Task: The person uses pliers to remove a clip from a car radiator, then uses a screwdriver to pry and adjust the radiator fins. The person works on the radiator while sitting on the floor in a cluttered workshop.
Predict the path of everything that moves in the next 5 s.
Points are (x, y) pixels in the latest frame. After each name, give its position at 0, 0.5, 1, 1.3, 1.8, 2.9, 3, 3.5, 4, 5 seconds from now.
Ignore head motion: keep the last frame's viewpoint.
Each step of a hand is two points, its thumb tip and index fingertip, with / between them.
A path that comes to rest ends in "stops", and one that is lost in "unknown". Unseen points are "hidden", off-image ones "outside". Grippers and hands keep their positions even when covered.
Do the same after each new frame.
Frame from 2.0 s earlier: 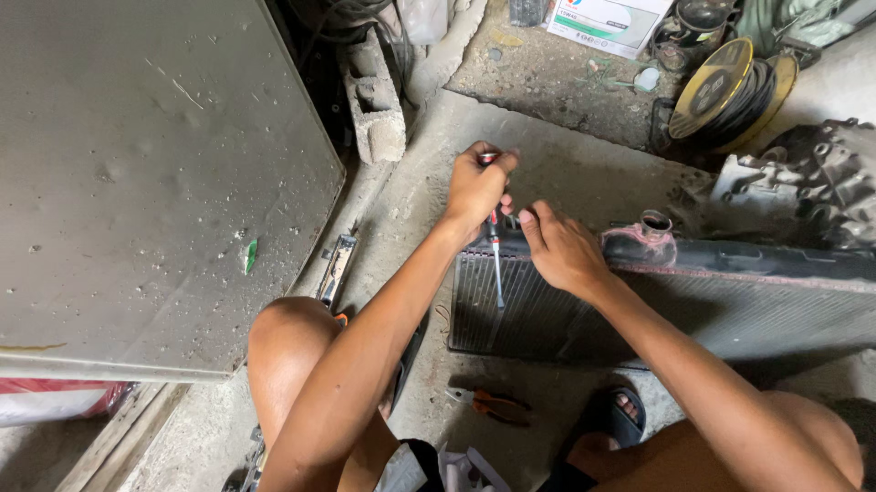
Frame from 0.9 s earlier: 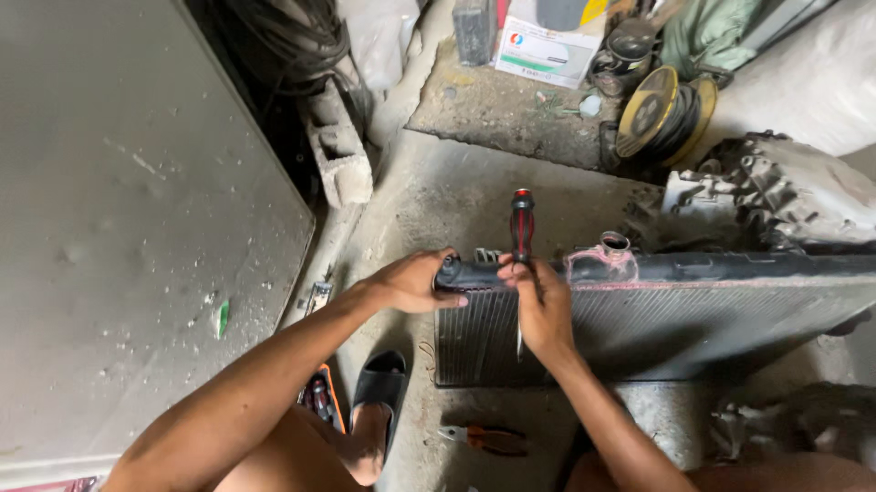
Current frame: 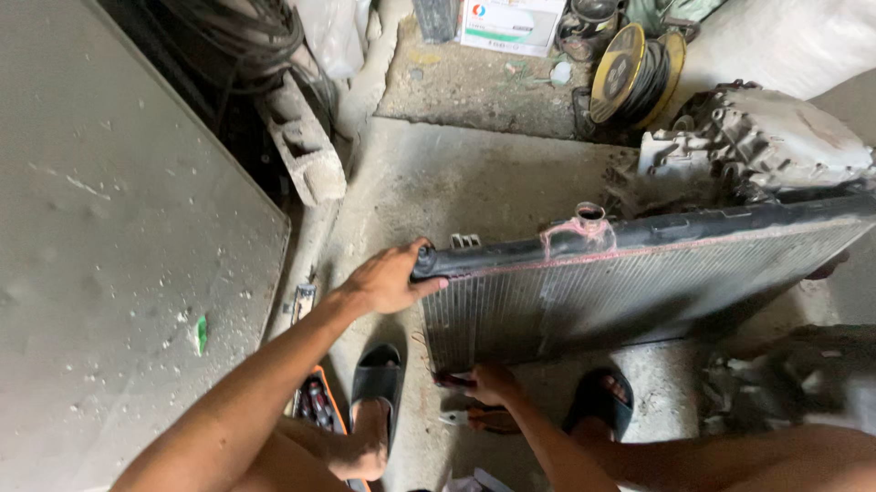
orange and black pliers: (479, 418) (479, 418) (469, 420) (466, 423) (433, 394) (475, 280) (462, 271) (413, 255) (383, 286) (416, 271)
left hand: (441, 287)/(431, 263) (446, 288)/(430, 261) (445, 292)/(432, 248) (442, 290)/(427, 246) (448, 287)/(428, 241) (447, 283)/(434, 232) (445, 285)/(439, 245) (454, 289)/(440, 231) (461, 290)/(444, 233) (465, 286)/(441, 232)
right hand: (462, 393)/(471, 388) (490, 430)/(486, 394) (484, 438)/(484, 413) (462, 438)/(480, 425) (425, 397)/(438, 374) (550, 242)/(555, 216) (532, 237)/(527, 201) (492, 224)/(472, 190) (485, 256)/(474, 219) (490, 239)/(491, 212)

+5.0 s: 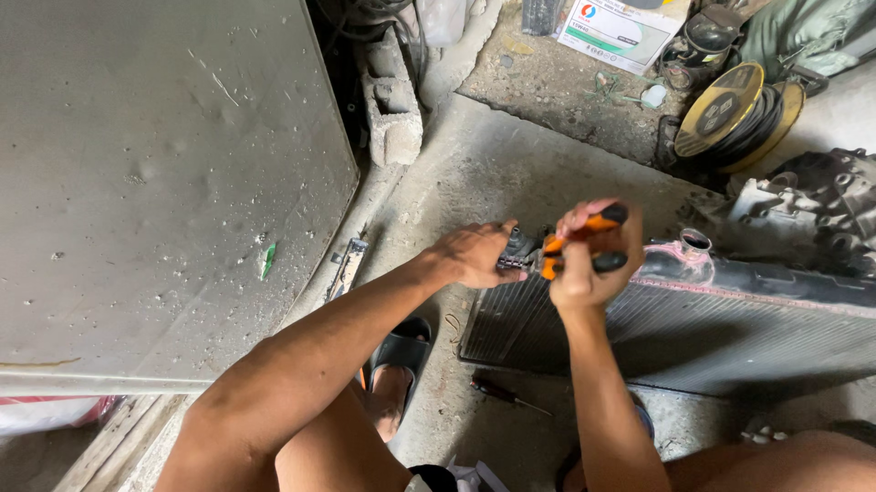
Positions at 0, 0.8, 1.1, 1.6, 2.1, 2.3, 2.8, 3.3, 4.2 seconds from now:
orange and black pliers: (572, 250) (566, 205) (576, 233) (566, 201) (613, 229) (605, 230) (589, 233) (583, 241) (586, 255)
left hand: (521, 279)/(507, 220) (513, 270)/(505, 214) (512, 270)/(504, 211) (513, 267)/(504, 210) (504, 263)/(507, 210) (509, 263)/(506, 208) (514, 266)/(506, 217) (525, 265)/(507, 209) (527, 266)/(508, 219)
right hand: (576, 240)/(591, 213) (562, 198)/(570, 160) (583, 229)/(598, 177) (569, 172)/(582, 151) (621, 221)/(651, 174) (612, 226)/(638, 180) (589, 228)/(609, 180) (585, 245)/(605, 195) (593, 263)/(624, 202)

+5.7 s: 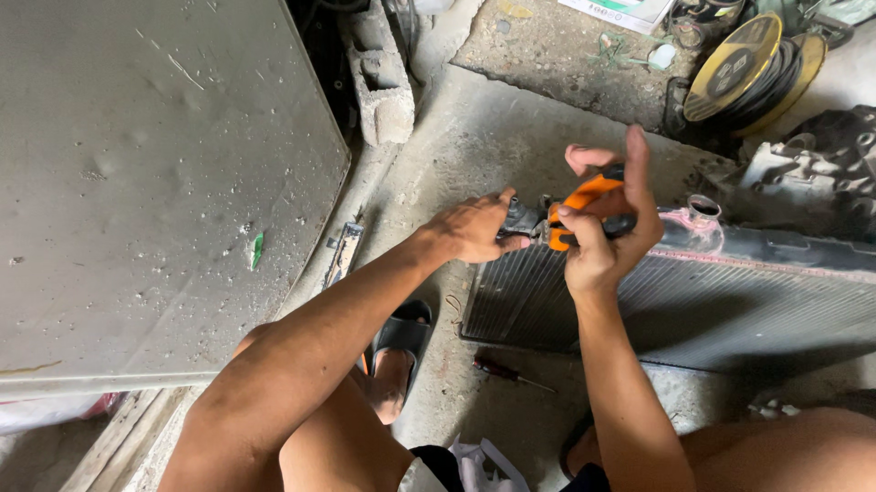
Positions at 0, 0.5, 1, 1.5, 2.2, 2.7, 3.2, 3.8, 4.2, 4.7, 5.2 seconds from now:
orange and black pliers: (576, 217) (569, 186) (565, 169) (582, 194) (562, 211) (556, 262) (551, 241) (572, 181) (571, 208) (562, 189) (552, 210)
left hand: (526, 245)/(506, 193) (525, 248)/(505, 200) (524, 241)/(503, 190) (511, 246)/(500, 185) (506, 247)/(506, 185) (495, 248)/(510, 184) (500, 250)/(510, 184) (507, 247)/(513, 182) (494, 246)/(510, 181) (483, 245)/(508, 182) (480, 255)/(501, 192)
right hand: (572, 215)/(634, 131) (571, 163)/(578, 136) (564, 130)/(569, 110) (588, 186)/(610, 126) (574, 204)/(566, 153) (563, 276)/(602, 225) (551, 229)/(570, 176) (588, 151)/(636, 63) (581, 156)/(576, 132) (571, 140)/(575, 126) (538, 145)/(535, 135)

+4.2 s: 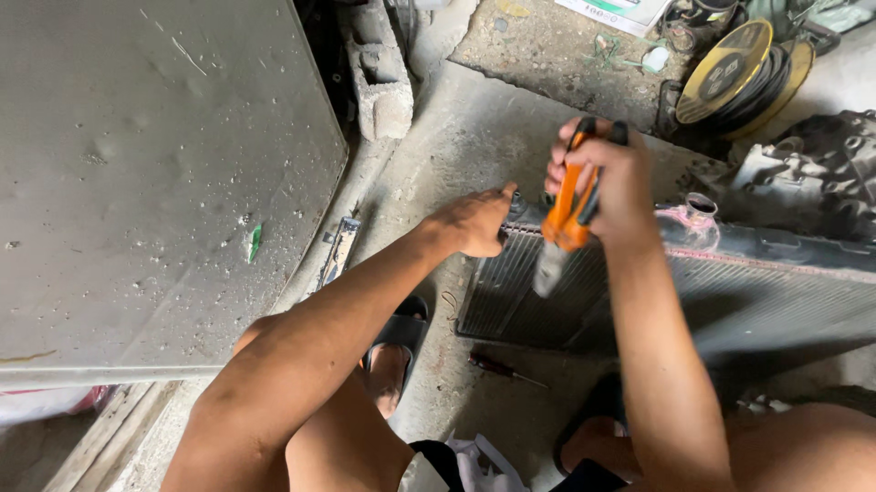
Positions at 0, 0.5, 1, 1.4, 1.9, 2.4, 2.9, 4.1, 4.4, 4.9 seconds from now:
orange and black pliers: (571, 205) (561, 187) (551, 207) (550, 197) (563, 211) (572, 195) (537, 335) (464, 376) (454, 390) (467, 399)
left hand: (492, 242)/(508, 178) (481, 241)/(507, 179) (478, 251)/(500, 188) (480, 247)/(502, 194) (482, 243)/(499, 188) (468, 234)/(496, 179) (493, 236)/(496, 177) (477, 234)/(483, 195) (503, 218)/(498, 186) (473, 219)/(480, 216)
right hand: (582, 154)/(577, 130) (571, 138)/(575, 124) (538, 142)/(534, 132) (550, 130)/(548, 125) (555, 139)/(547, 134) (586, 136)/(589, 130) (485, 324)/(482, 313) (439, 357)/(439, 342) (441, 390)/(435, 359) (456, 387)/(436, 374)

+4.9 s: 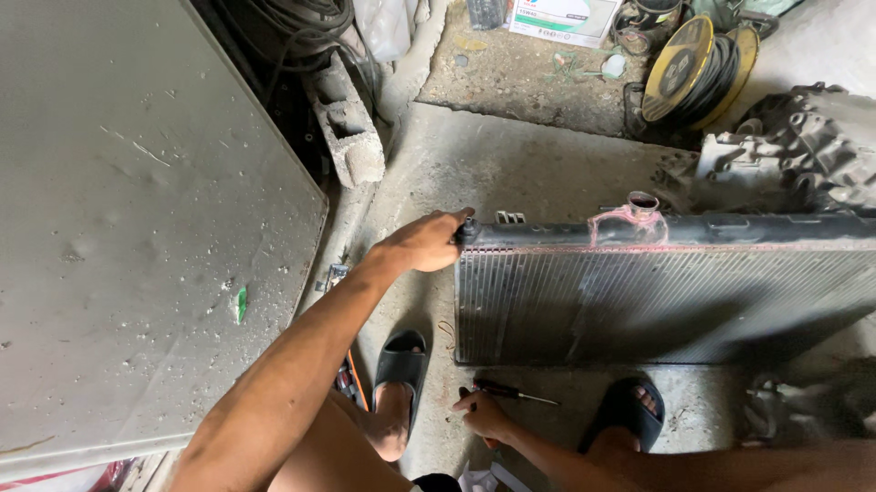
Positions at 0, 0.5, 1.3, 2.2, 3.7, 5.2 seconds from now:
orange and black pliers: (483, 429) (525, 265) (516, 256) (509, 271) (498, 217) (506, 248)
left hand: (453, 249)/(461, 246) (457, 261)/(483, 230) (465, 259)/(485, 219) (470, 260)/(483, 234) (474, 262)/(484, 233) (471, 267)/(485, 214)
right hand: (470, 418)/(449, 407) (546, 284)/(520, 240) (530, 270)/(509, 233) (516, 282)/(509, 277) (499, 190)/(493, 177) (518, 253)/(518, 216)

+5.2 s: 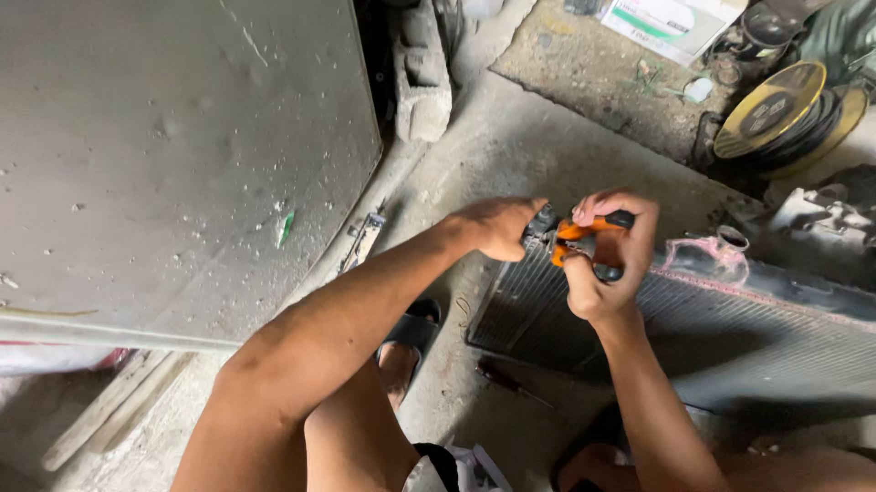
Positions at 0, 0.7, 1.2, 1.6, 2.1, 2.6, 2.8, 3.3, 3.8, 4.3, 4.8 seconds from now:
orange and black pliers: (575, 242) (586, 245) (564, 258) (584, 221) (582, 206) (573, 201) (606, 204) (591, 226) (587, 263) (604, 264) (585, 266)
left hand: (513, 249)/(541, 200) (508, 243)/(537, 192) (506, 243)/(536, 190) (517, 245)/(532, 210) (514, 244)/(536, 193) (532, 245)/(531, 195) stops
right hand: (583, 249)/(601, 212) (602, 251)/(591, 196) (568, 263)/(596, 213) (591, 218)/(600, 181) (590, 185)/(595, 171) (574, 176)/(582, 168) (624, 185)/(642, 157) (597, 231)/(613, 193) (575, 275)/(631, 237) (613, 280)/(687, 237) (589, 284)/(633, 238)

